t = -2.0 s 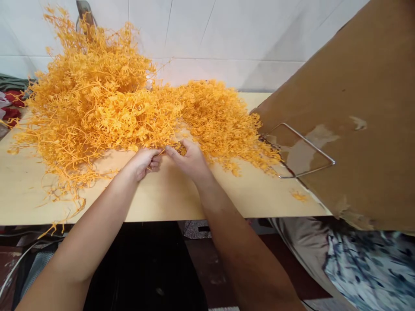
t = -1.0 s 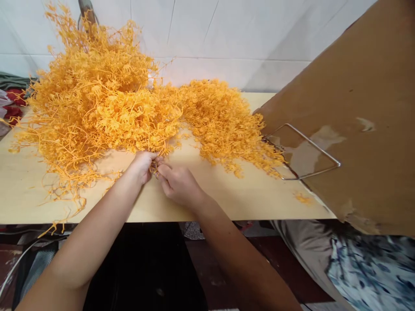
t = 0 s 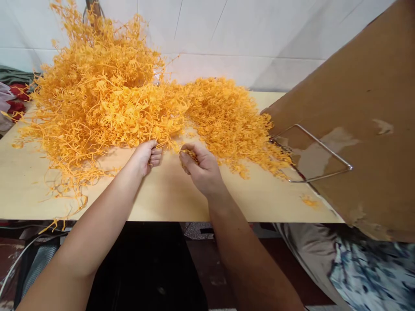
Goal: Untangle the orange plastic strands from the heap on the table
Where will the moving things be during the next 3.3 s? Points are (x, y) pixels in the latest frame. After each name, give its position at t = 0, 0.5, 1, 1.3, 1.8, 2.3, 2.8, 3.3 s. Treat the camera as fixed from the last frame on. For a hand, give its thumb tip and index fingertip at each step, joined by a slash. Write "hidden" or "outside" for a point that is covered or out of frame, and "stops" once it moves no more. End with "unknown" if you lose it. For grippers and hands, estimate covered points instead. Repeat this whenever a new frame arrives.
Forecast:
left hand: (159, 147)/(153, 148) (159, 147)/(162, 146) (159, 147)/(153, 145) (159, 147)/(153, 145) (157, 144)/(151, 144) (147, 143)/(141, 142) (176, 148)/(174, 150) (159, 153)/(156, 152)
right hand: (180, 153)/(178, 153) (161, 169)/(160, 171) (200, 154)/(202, 156) (236, 125)/(238, 122) (171, 149)/(177, 157) (167, 164)/(171, 175) (167, 161)/(165, 166) (155, 179)/(155, 185)

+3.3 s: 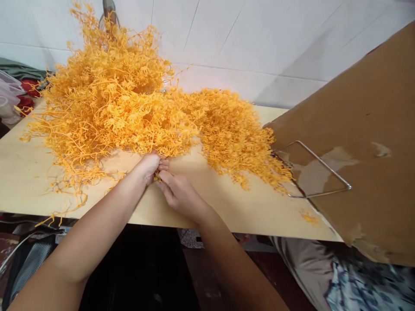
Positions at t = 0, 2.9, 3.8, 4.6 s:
left hand: (163, 157)/(161, 156) (172, 153)/(170, 147) (179, 154)/(171, 150) (179, 152)/(171, 147)
right hand: (157, 183)/(158, 188) (183, 174)/(183, 186) (177, 171)/(175, 181) (235, 152)/(244, 143)

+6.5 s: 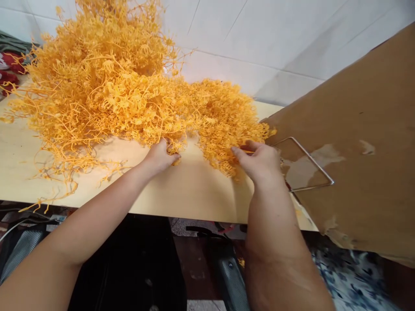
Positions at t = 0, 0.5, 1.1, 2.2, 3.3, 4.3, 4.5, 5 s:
tangled bunch of orange plastic strands: (146, 105) (146, 106) (143, 105) (148, 108) (150, 108) (151, 107) (157, 108) (155, 106)

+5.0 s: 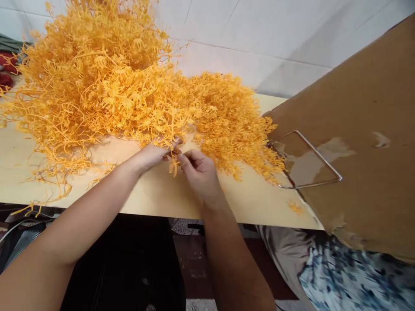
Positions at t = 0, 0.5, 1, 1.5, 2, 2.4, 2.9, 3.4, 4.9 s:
left hand: (180, 141)/(182, 146) (175, 143)/(174, 146) (182, 159)/(181, 156) (173, 158)/(174, 158) (180, 149)/(180, 151) (188, 144)/(177, 154) (188, 153)/(192, 154) (188, 152)/(190, 148) (189, 151)/(185, 146)
right hand: (178, 157)/(180, 166) (184, 184)/(185, 191) (217, 160)/(219, 156) (187, 161)/(186, 170) (199, 172)/(197, 171) (178, 176)/(177, 178) (187, 169)/(185, 175) (195, 167)/(194, 173) (178, 165)/(179, 162)

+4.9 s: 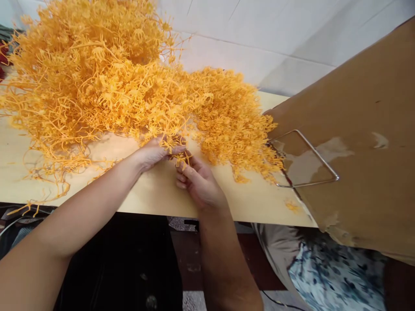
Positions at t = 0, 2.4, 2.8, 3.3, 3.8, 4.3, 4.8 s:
left hand: (190, 148)/(185, 143) (180, 158)/(182, 155) (176, 144)/(180, 148) (173, 150)/(176, 153) (178, 151)/(183, 150) (180, 152)/(183, 150) (182, 152)/(181, 151)
right hand: (178, 163)/(179, 160) (174, 144)/(183, 148) (181, 146)/(185, 158) (177, 159)/(184, 172) (186, 149)/(191, 162) (179, 152)/(187, 163) (184, 149)/(186, 160)

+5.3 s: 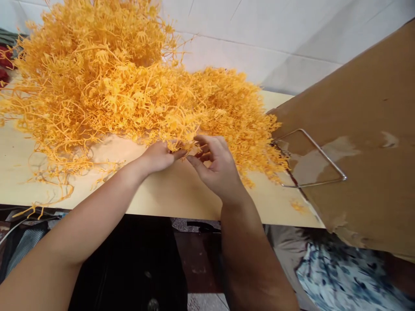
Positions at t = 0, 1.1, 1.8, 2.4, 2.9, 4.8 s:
left hand: (188, 152)/(187, 147) (175, 150)/(177, 149) (176, 147)/(169, 141) (175, 145)/(172, 140) (183, 148)/(180, 136) (173, 144)/(165, 145)
right hand: (190, 156)/(192, 141) (183, 147)/(187, 158) (178, 147)/(185, 158) (180, 157)/(185, 171) (203, 150)/(207, 146) (247, 135)/(250, 118)

